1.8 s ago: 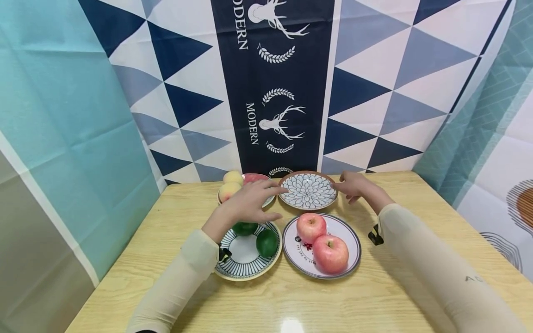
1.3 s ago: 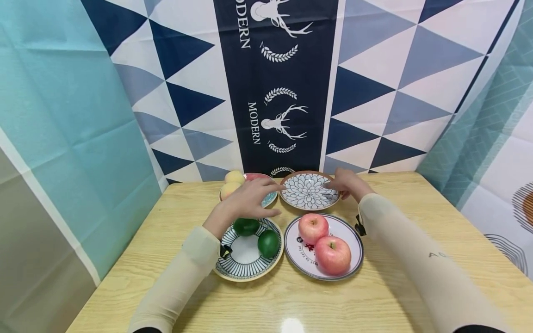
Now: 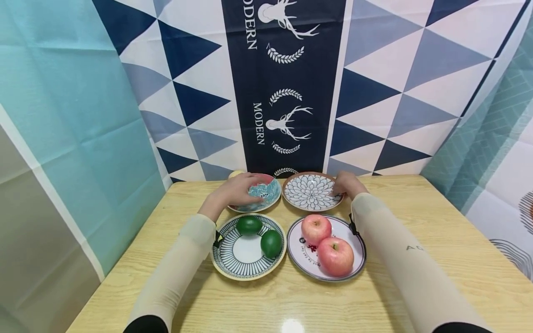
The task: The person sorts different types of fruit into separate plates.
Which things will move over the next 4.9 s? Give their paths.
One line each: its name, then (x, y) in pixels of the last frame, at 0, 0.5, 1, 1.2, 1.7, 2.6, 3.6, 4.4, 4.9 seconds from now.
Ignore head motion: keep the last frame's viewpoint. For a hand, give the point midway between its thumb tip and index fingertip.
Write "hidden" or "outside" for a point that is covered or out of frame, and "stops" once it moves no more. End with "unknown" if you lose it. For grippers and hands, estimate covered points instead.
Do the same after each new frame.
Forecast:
yellow peach with red blush: hidden hidden (242, 191) (242, 191) (241, 191) (241, 192) (243, 193) (258, 190) (274, 185)
left hand: (273, 190) (264, 189) (259, 192) (258, 193) (256, 195) (254, 195) (256, 196) (273, 193) (289, 188)

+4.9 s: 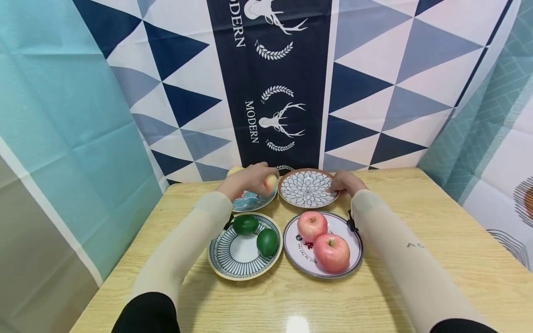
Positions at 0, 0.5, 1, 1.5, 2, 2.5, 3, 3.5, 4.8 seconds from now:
yellow peach with red blush: (268, 183) (286, 180) (299, 184) (305, 188) (307, 189) (304, 191) stops
left hand: (283, 186) (301, 183) (314, 186) (320, 190) (322, 190) (322, 187) (312, 180) (296, 172) (256, 177)

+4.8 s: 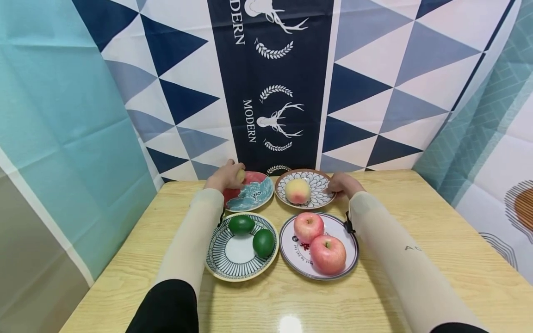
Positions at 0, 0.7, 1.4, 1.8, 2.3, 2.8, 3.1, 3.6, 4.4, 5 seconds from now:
pale yellow peach: (236, 177) (238, 178) (239, 178) (240, 178) (245, 173) (261, 166) (276, 162) (298, 163) (301, 166) (301, 166)
left hand: (253, 177) (253, 180) (253, 180) (254, 181) (261, 176) (277, 169) (292, 164) (313, 164) stops

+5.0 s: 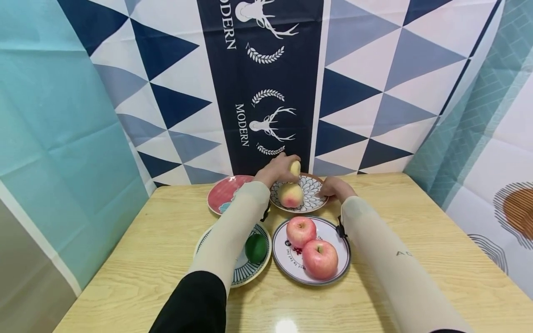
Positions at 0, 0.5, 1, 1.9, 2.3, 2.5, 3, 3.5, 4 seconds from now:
pale yellow peach: (293, 169) (295, 173) (297, 177) (297, 180) stops
left hand: (307, 170) (308, 175) (310, 180) (311, 178) (304, 173) (292, 171) (270, 170) (251, 172) unknown

